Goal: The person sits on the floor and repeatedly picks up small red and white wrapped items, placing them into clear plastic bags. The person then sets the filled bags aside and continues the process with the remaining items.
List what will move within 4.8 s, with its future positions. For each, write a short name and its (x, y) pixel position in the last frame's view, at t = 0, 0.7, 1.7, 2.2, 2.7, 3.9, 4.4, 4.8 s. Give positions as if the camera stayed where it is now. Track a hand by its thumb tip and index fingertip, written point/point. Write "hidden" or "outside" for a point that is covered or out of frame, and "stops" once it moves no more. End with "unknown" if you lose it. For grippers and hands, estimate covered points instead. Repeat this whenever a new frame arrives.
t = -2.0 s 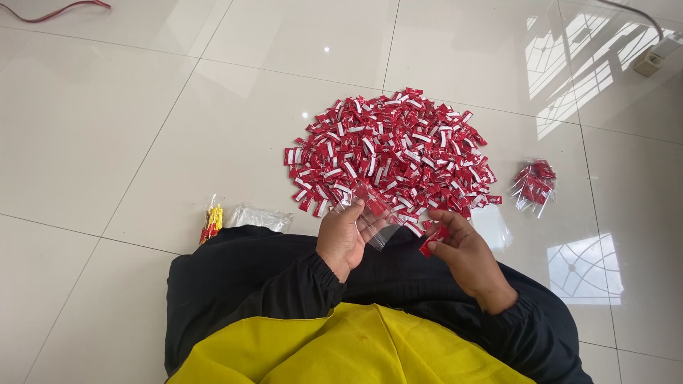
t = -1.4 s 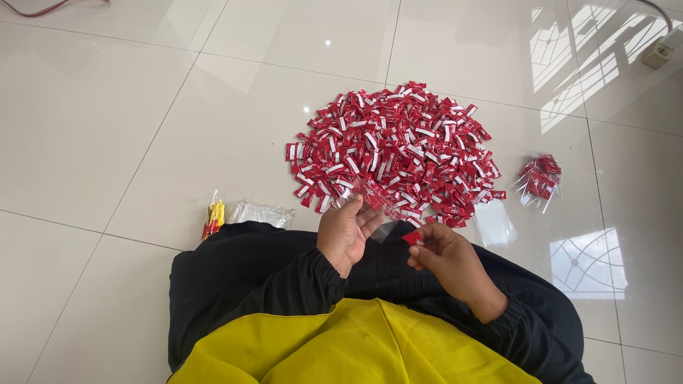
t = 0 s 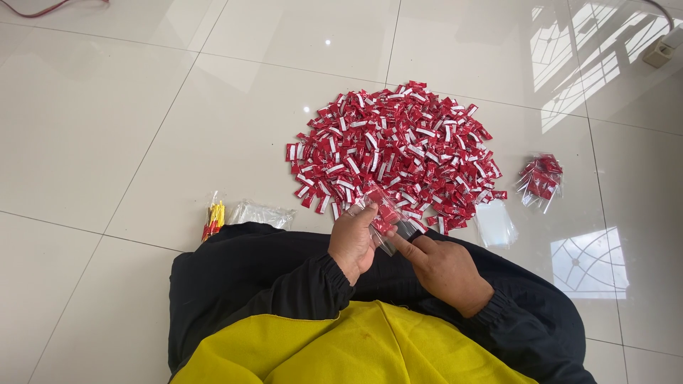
clear plastic bag: (383, 219) (389, 222) (374, 227) (372, 224) (374, 218) (401, 233) (375, 209) (388, 215)
red and white wrapped candy: hidden hidden hidden (439, 213) (440, 215) (426, 216) (413, 231) (398, 229)
left hand: (377, 203)/(374, 199) (378, 208)/(377, 209) (357, 211)/(362, 206) (355, 208)/(359, 203) (355, 201)/(360, 195) (387, 213)/(399, 208) (357, 191)/(363, 185) (372, 198)/(374, 189)
right hand: (416, 254)/(389, 234) (413, 258)/(385, 230) (421, 232)/(417, 228) (441, 219)/(443, 208) (437, 218)/(440, 208) (424, 222)/(426, 216) (420, 245)/(412, 221) (405, 240)/(408, 233)

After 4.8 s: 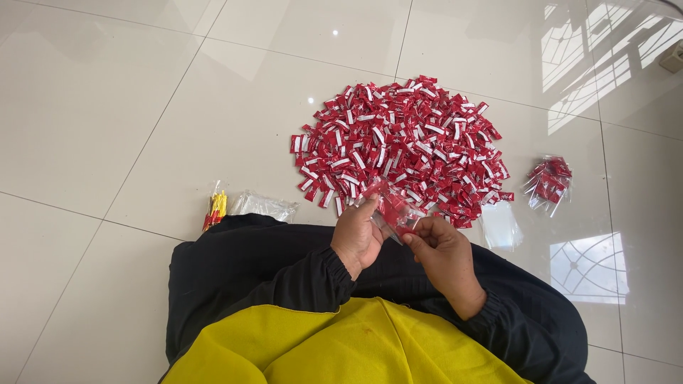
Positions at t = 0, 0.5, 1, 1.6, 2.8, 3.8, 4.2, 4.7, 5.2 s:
clear plastic bag: (393, 210) (389, 209) (392, 211) (394, 211) (396, 217) (401, 223) (401, 222) (404, 226) (416, 238)
red and white wrapped candy: (402, 225) (392, 224) (388, 218) (388, 215) (387, 215) hidden hidden hidden hidden
left hand: (378, 193)/(380, 183) (374, 192)/(384, 187) (373, 189)/(389, 186) (373, 193)/(388, 190) (374, 195)/(387, 192) (389, 205)/(398, 197) (386, 204)/(399, 202) (388, 211)/(398, 204) (395, 221)/(396, 218)
right hand: (409, 236)/(412, 229) (423, 242)/(403, 223) (418, 250)/(394, 226) (414, 256)/(399, 221) (424, 249)/(399, 224) (426, 253)/(399, 225) (430, 249)/(409, 224) (426, 233)/(426, 214) (435, 232)/(431, 215)

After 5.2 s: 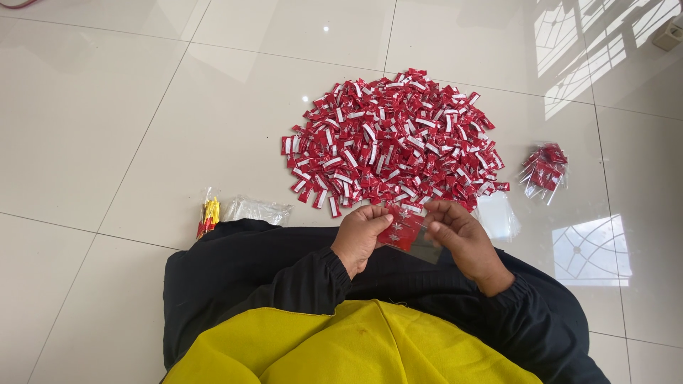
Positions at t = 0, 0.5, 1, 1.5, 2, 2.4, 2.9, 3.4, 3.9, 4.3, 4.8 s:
clear plastic bag: (411, 231) (416, 230) (419, 227) (543, 181) (545, 190) stops
clear plastic bag: hidden hidden hidden (493, 223) (486, 216) (485, 215) (369, 211) (376, 215) (374, 215) (364, 209) (371, 217)
left hand: (391, 215)/(391, 213) (398, 217)/(398, 217) (404, 237)/(402, 225) (380, 229)/(379, 220) (377, 231)/(380, 224) (376, 228)/(379, 222) (383, 215)/(387, 206) (390, 221)/(386, 223) (367, 202)/(371, 203) (355, 193)/(358, 195) (356, 196)/(364, 203)
right hand: (431, 225)/(426, 207) (416, 239)/(418, 210) (435, 227)/(435, 217) (544, 195)/(553, 190) (473, 239)/(489, 233) (496, 218)/(497, 217) (399, 230)/(397, 216) (392, 235)/(392, 231) (410, 233)/(412, 213) (409, 246)/(392, 237) (407, 247)/(387, 236)

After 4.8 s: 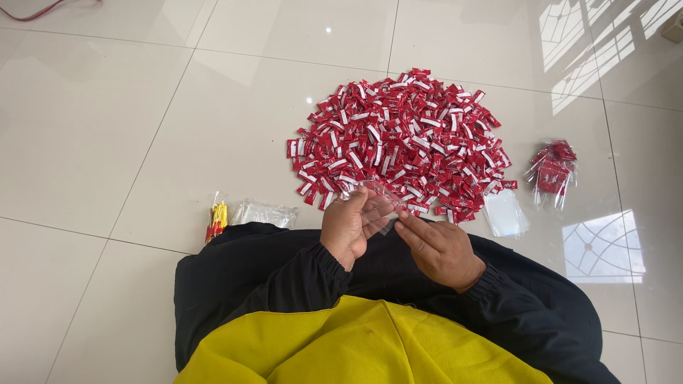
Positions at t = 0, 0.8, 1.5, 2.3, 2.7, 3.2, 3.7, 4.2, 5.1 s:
clear plastic bag: (378, 207) (378, 205) (386, 217) (391, 216) (395, 214) (384, 220) (376, 221) (380, 210) (386, 212)
left hand: (363, 188)/(371, 194) (379, 190)/(385, 188) (366, 188)/(380, 184) (351, 185)/(387, 192) (351, 190)/(388, 195) (346, 198)/(382, 199) (345, 193)/(379, 200) (341, 186)/(381, 193) (359, 177)/(384, 186)
right hand: (414, 237)/(394, 226) (406, 230)/(386, 207) (395, 237)/(369, 214) (388, 235)/(366, 211) (391, 230)/(378, 202) (381, 240)/(369, 219) (386, 245)/(368, 221) (401, 226)/(385, 202) (406, 243)/(378, 229)

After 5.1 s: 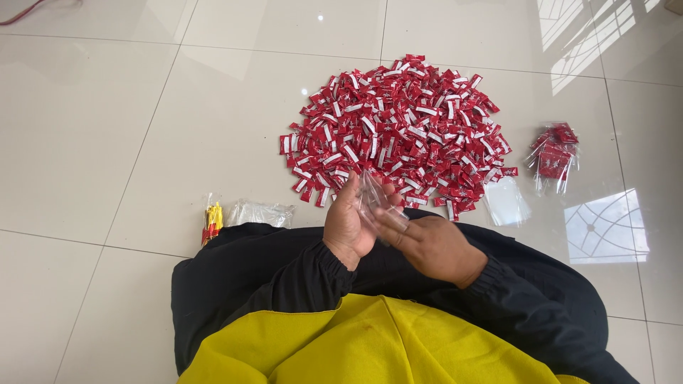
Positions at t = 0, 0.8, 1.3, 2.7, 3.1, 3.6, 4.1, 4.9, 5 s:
clear plastic bag: (379, 208) (362, 214) (359, 214) (384, 220) (400, 223) (387, 198) (372, 170) (376, 182) (384, 185)
red and white wrapped candy: hidden hidden hidden (411, 198) (419, 201) (435, 192) (429, 196) (419, 215) (423, 217)
left hand: (351, 172)/(377, 180) (336, 182)/(353, 189) (332, 184)/(352, 193) (363, 180)/(381, 192) (379, 183)/(399, 196) (354, 161)/(382, 172) (330, 133)/(365, 143) (334, 146)/(369, 152) (343, 149)/(377, 156)
right hand: (402, 238)/(373, 225) (411, 237)/(391, 223) (439, 196)/(443, 178) (422, 206)/(411, 186) (422, 211)/(421, 193) (444, 190)/(435, 186) (440, 211)/(438, 195) (434, 221)/(434, 213) (433, 219)/(430, 212)

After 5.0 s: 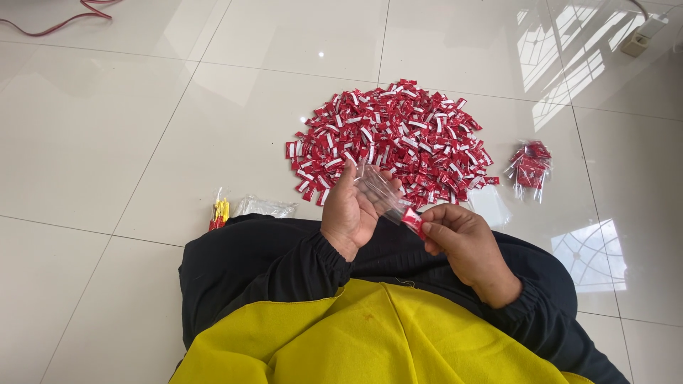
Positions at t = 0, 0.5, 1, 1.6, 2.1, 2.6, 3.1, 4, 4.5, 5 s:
clear plastic bag: (381, 193) (375, 187) (382, 195) (381, 215) (387, 199) (382, 194) (379, 193) (389, 202) (388, 204) (394, 211)
red and white wrapped candy: (415, 223) (418, 218) (418, 223) (407, 235) (425, 217) (426, 212) (421, 207) (416, 207) (403, 212) (395, 198)
left hand: (347, 160)/(376, 168) (339, 158)/(368, 163) (346, 159)/(379, 168) (371, 168)/(381, 179) (382, 186)/(386, 180) (379, 180)/(378, 182) (371, 181)/(373, 183) (383, 190)/(382, 188) (383, 192)/(381, 190) (397, 199)/(393, 194)
right hand: (424, 225)/(422, 219) (431, 223)/(429, 217) (431, 225)/(426, 221) (420, 234)/(416, 234) (443, 220)/(439, 218) (444, 216)/(440, 212) (439, 214)/(435, 208) (432, 213)/(431, 205) (430, 235)/(413, 221) (427, 240)/(402, 211)

